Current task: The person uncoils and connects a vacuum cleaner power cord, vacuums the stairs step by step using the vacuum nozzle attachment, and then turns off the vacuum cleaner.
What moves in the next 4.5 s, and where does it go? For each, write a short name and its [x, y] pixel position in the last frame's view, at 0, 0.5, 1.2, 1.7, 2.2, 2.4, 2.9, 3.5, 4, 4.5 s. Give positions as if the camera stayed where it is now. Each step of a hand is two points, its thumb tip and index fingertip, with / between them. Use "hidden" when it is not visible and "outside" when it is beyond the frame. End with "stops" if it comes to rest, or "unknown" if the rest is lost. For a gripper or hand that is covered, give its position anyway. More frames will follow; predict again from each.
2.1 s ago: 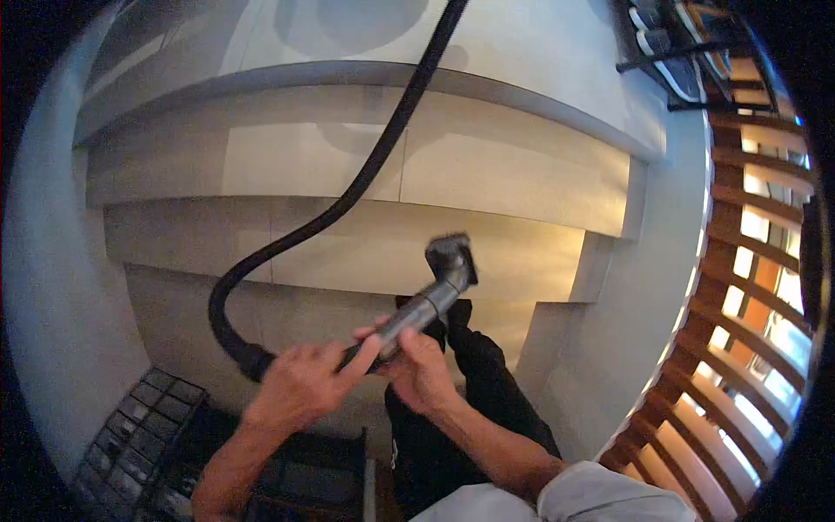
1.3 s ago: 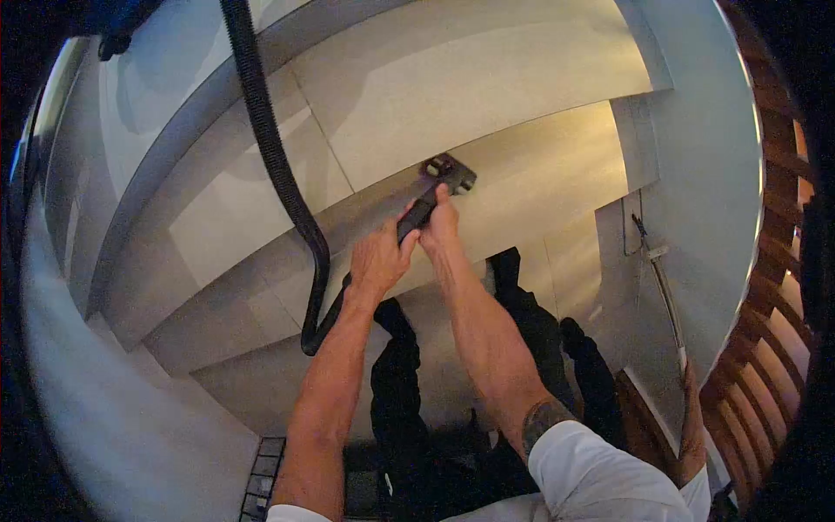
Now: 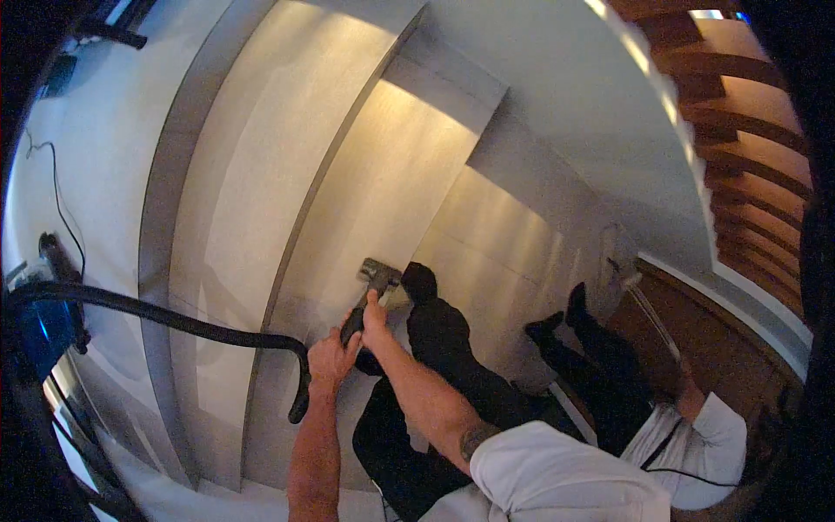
black vacuum hose with brush nozzle: [356, 317] [358, 319] [446, 158] [407, 183] [396, 170] [399, 123] [415, 116] [412, 196] [439, 241] [389, 372]
left hand: [358, 336]/[341, 332] [366, 334]/[349, 322] [449, 169]/[428, 170] [419, 190]/[398, 189] [414, 165]/[386, 164] [409, 129]/[385, 139] [428, 118]/[402, 131] [410, 203]/[390, 223] [497, 288]/[478, 288] [457, 398]/[436, 380]
right hand: [370, 286]/[355, 303] [364, 286]/[360, 300] [452, 127]/[444, 144] [410, 146]/[406, 165] [390, 134]/[391, 153] [393, 84]/[390, 103] [405, 84]/[404, 104] [376, 152]/[382, 165] [350, 203]/[367, 206] [279, 252]/[304, 293]

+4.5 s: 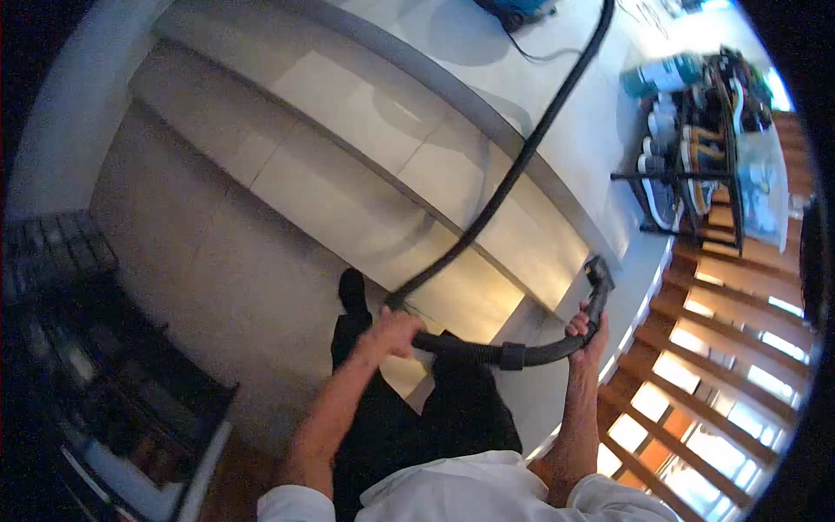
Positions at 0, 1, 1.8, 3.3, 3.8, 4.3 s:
black vacuum hose with brush nozzle: [583, 335] [567, 272] [583, 284] [572, 258] [575, 273] [557, 274]
left hand: [408, 350]/[422, 331] [548, 281]/[554, 266] [576, 268]/[575, 269] [558, 259]/[557, 252] [556, 285]/[557, 278] [535, 289]/[535, 279]
right hand: [603, 311]/[583, 305] [583, 269]/[573, 266] [594, 295]/[586, 294] [581, 253]/[571, 256] [589, 262]/[583, 266] [568, 268]/[562, 272]

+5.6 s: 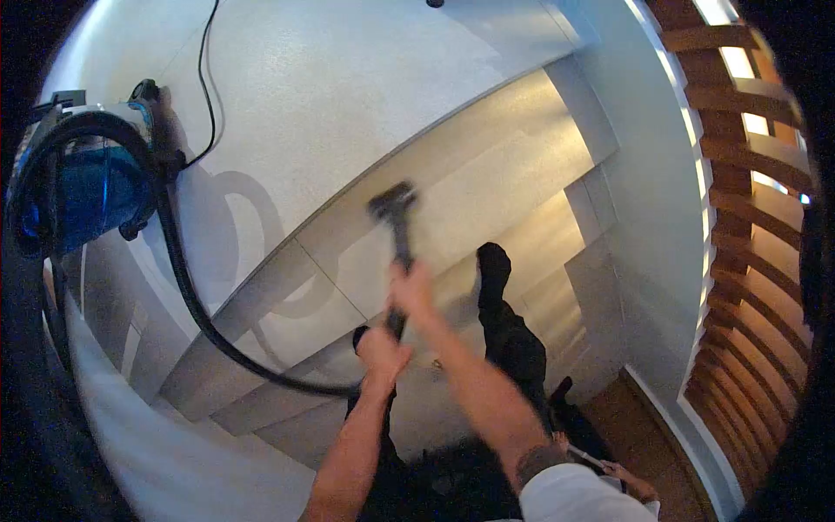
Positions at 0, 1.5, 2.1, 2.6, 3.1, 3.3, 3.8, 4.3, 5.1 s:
black vacuum hose with brush nozzle: [402, 277] [458, 282] [332, 369] [352, 375] [383, 385] [348, 422] [309, 476] [377, 318] [317, 318]
left hand: [402, 342]/[393, 327] [426, 307]/[422, 299] [325, 402]/[320, 396] [357, 406]/[351, 400] [407, 427]/[399, 412] [386, 488]/[379, 471] [317, 489]/[317, 482] [397, 306]/[403, 313] [352, 321]/[323, 324]
right hand: [399, 256]/[405, 263] [476, 255]/[464, 260] [323, 351]/[330, 355] [334, 357]/[342, 370] [356, 332]/[354, 344] [308, 389]/[300, 368] [405, 354]/[452, 330] [455, 338]/[413, 296] [303, 328]/[316, 323]

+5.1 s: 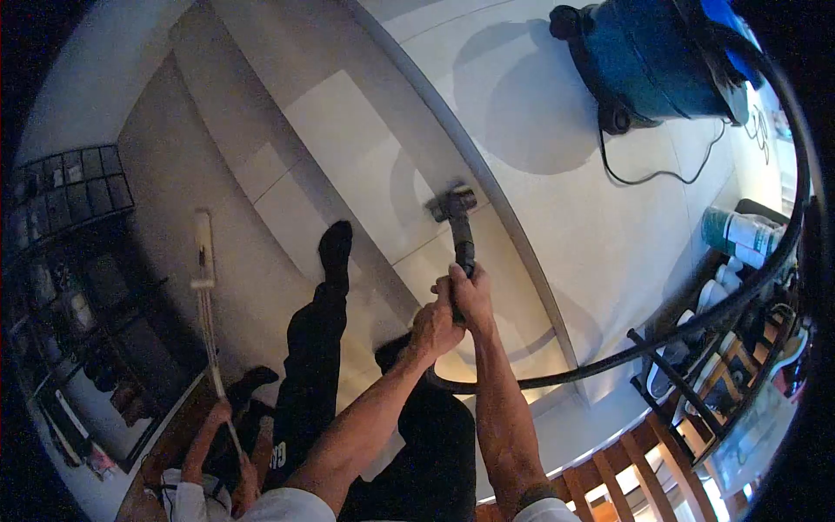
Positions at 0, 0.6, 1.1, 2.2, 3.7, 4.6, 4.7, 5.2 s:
black vacuum hose with brush nozzle: [463, 277] [415, 231] [379, 165] [342, 82] [263, 48] outside outside outside
left hand: [463, 315]/[449, 275] [406, 292]/[400, 269] [378, 232]/[375, 221] [341, 130]/[333, 125] [248, 75]/[248, 74] outside outside outside
right hand: [457, 264]/[452, 269] [404, 218]/[415, 211] [366, 158]/[375, 163] [329, 72]/[334, 79] [255, 45]/[271, 47] outside outside outside

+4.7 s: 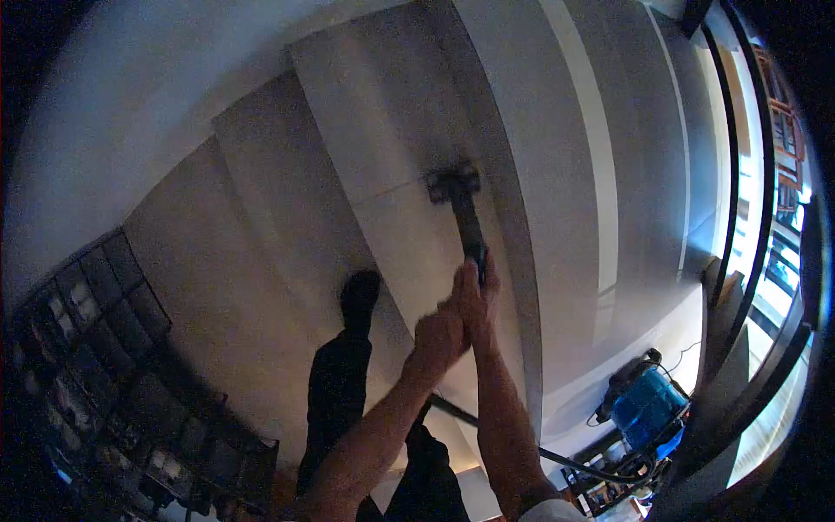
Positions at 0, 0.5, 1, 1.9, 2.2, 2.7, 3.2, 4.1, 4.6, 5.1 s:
black vacuum hose with brush nozzle: [476, 261] [426, 58] [355, 50] [456, 387] [490, 429] [574, 336] [567, 358] [599, 213] [547, 14] [607, 45]
left hand: [469, 324]/[454, 305] [426, 121]/[411, 101] [353, 118]/[340, 108] [453, 424]/[446, 409] [478, 455]/[475, 445] [555, 377]/[548, 366] [532, 407]/[539, 375] [570, 306]/[585, 237] [544, 101]/[529, 20] [601, 112]/[594, 51]
right hand: [467, 262]/[474, 253] [421, 51]/[428, 52] [342, 52]/[352, 55] [452, 389]/[455, 375] [490, 436]/[491, 426] [579, 344]/[576, 329] [569, 362]/[566, 350] [599, 201]/[587, 202] [535, 7]/[532, 18] [602, 40]/[591, 48]

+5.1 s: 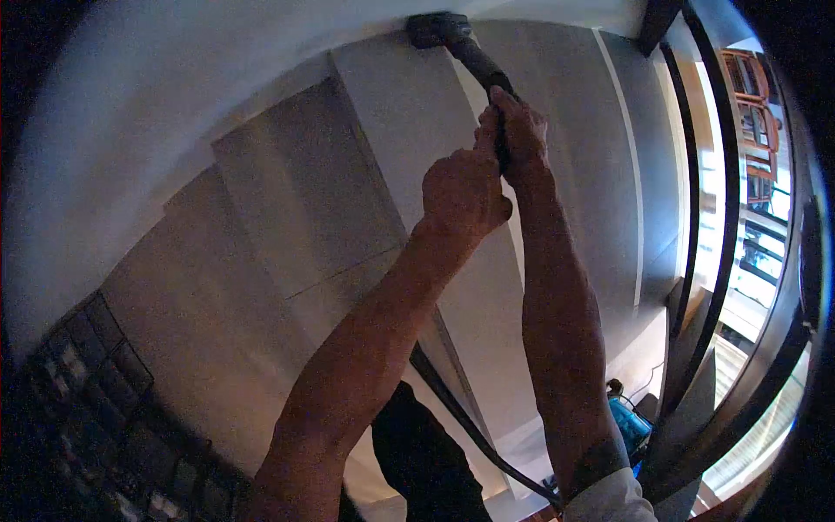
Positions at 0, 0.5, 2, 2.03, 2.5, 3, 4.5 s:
black vacuum hose with brush nozzle: [501, 102] [555, 122] [626, 125] [627, 124] [639, 112] [652, 117] [654, 153]
left hand: [491, 194]/[481, 116] [535, 215]/[535, 135] [562, 132]/[556, 106] [560, 136]/[557, 109] [561, 147]/[564, 119] [567, 157]/[568, 132] [568, 151]/[570, 126]
right hand: [497, 94]/[487, 106] [556, 119]/[558, 108] [629, 116]/[622, 118] [630, 115]/[624, 117] [630, 105]/[637, 103] [650, 110]/[646, 110] [654, 141]/[654, 137]

